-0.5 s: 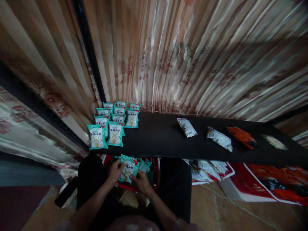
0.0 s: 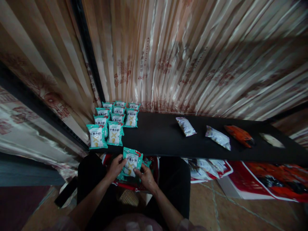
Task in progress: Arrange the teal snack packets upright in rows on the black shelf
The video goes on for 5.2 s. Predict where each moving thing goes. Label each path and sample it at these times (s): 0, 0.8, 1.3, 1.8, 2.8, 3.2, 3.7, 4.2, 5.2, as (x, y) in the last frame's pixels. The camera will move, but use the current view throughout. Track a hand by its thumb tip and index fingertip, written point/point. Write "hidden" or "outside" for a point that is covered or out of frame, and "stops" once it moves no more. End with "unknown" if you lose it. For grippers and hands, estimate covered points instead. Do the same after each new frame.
teal snack packet: (131, 163) (133, 153) (134, 151) (136, 147) (138, 138) (137, 134) (136, 130) (135, 126) (132, 122)
left hand: (127, 159)/(126, 161) (129, 158)/(128, 160) (129, 154)/(128, 155) (131, 153)/(130, 150) (131, 147)/(130, 143) (130, 146)/(128, 138) (133, 148)/(132, 136) (133, 143)/(134, 133) (132, 140)/(132, 130)
right hand: (134, 169)/(133, 164) (138, 162)/(136, 158) (137, 164)/(137, 155) (139, 158)/(140, 150) (141, 147)/(142, 145) (140, 143)/(141, 142) (140, 138)/(140, 137) (138, 133)/(138, 132) (135, 130)/(135, 127)

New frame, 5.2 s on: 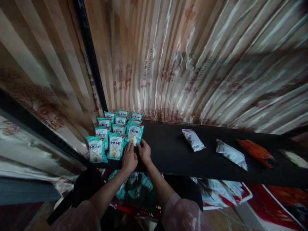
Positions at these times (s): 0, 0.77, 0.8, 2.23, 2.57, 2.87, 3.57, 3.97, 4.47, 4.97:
teal snack packet: hidden hidden hidden (121, 180) (123, 180) (125, 180) (131, 182) (136, 180) (123, 182) (127, 184)
left hand: (133, 154)/(134, 143) (132, 157)/(135, 148) (132, 157)/(135, 149) (115, 186)/(115, 179) (118, 185)/(118, 180) (122, 183)/(122, 177) (130, 177)/(128, 178) (135, 175)/(132, 175) (122, 175)/(119, 177) (127, 177)/(124, 175)
right hand: (137, 143)/(137, 139) (138, 146)/(140, 141) (138, 146)/(140, 141) (128, 191)/(130, 179) (133, 188)/(132, 174) (132, 186)/(132, 174) (137, 187)/(138, 174) (138, 199)/(137, 197) (133, 189)/(130, 185) (137, 181)/(132, 181)

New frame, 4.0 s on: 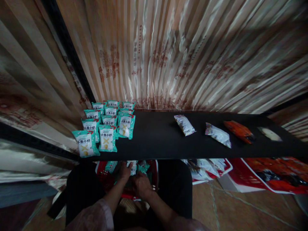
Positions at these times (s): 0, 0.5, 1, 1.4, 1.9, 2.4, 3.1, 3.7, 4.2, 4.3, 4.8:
teal snack packet: (131, 167) (118, 171) (123, 172) (123, 178) (123, 186) (124, 190) (132, 186) (132, 171) (131, 167) (131, 166) (131, 162)
left hand: (130, 163)/(127, 163) (117, 165)/(114, 167) (122, 166)/(119, 165) (124, 170)/(121, 167) (128, 183)/(125, 175) (124, 192)/(130, 179) (132, 186)/(130, 170) (132, 167)/(127, 154) (130, 166)/(120, 154) (129, 166)/(118, 154) (127, 169)/(120, 158)
right hand: (134, 184)/(133, 183) (129, 176)/(127, 172) (133, 169)/(128, 169) (128, 168)/(129, 166) (131, 178)/(132, 174) (129, 188)/(129, 184) (136, 189)/(135, 179) (138, 177)/(137, 167) (135, 176)/(137, 167) stops

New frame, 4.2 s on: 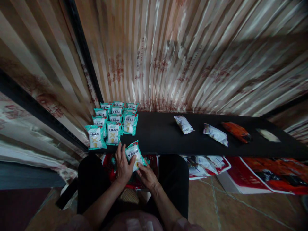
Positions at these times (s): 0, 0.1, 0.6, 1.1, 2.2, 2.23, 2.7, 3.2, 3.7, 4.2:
teal snack packet: (134, 157) (134, 156) (135, 152) (133, 153) (133, 140) (133, 140) (133, 136) (131, 133) (130, 131) (129, 132)
left hand: (134, 155)/(125, 144) (133, 155)/(124, 144) (131, 158)/(125, 149) (129, 156)/(124, 149) (128, 151)/(125, 142) (128, 151)/(125, 143) (130, 154)/(129, 143) (131, 152)/(129, 141) (130, 151)/(128, 140) (128, 151)/(128, 140)
right hand: (138, 164)/(139, 158) (138, 164)/(140, 158) (138, 161)/(140, 157) (139, 162)/(139, 159) (135, 145)/(135, 145) (135, 144)/(134, 144) (135, 141)/(134, 141) (132, 139)/(133, 138) (132, 138)/(134, 132) (131, 137)/(133, 132)

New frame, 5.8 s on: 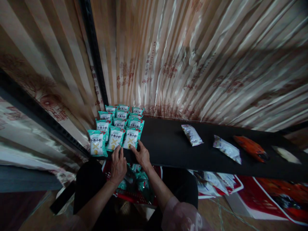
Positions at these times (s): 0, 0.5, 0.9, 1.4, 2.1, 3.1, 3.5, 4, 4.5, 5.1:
teal snack packet: (131, 139) (131, 139) (134, 138) (137, 141) (134, 144) (133, 141) stops
left hand: (123, 157)/(123, 147) (124, 158)/(124, 148) (123, 159)/(124, 150) (128, 151)/(127, 149) (127, 151)/(125, 155) (124, 153)/(124, 153) (122, 153)/(121, 152) (119, 153)/(120, 151) (120, 154)/(122, 152) (123, 153)/(124, 146)
right hand: (133, 146)/(137, 139) (134, 148)/(137, 138) (137, 146)/(140, 137) (140, 150)/(143, 141) (137, 150)/(139, 146) (135, 146)/(137, 143) (134, 145)/(136, 142) (133, 145)/(136, 140) (143, 138)/(143, 134) (144, 132)/(141, 128)

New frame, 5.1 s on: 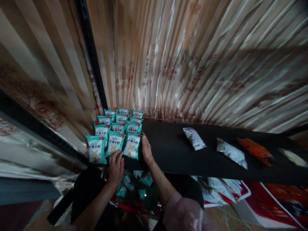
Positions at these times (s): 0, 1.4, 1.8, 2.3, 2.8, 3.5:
left hand: (122, 160)/(124, 153) (128, 157)/(131, 151) (129, 157)/(131, 151) (129, 157)/(131, 151) (128, 158)/(132, 151) (125, 166)/(128, 157)
right hand: (144, 137)/(141, 132) (144, 130)/(139, 126) (144, 127)/(139, 124) (149, 121)/(144, 119) (146, 119)/(138, 118) (152, 153)/(148, 148)

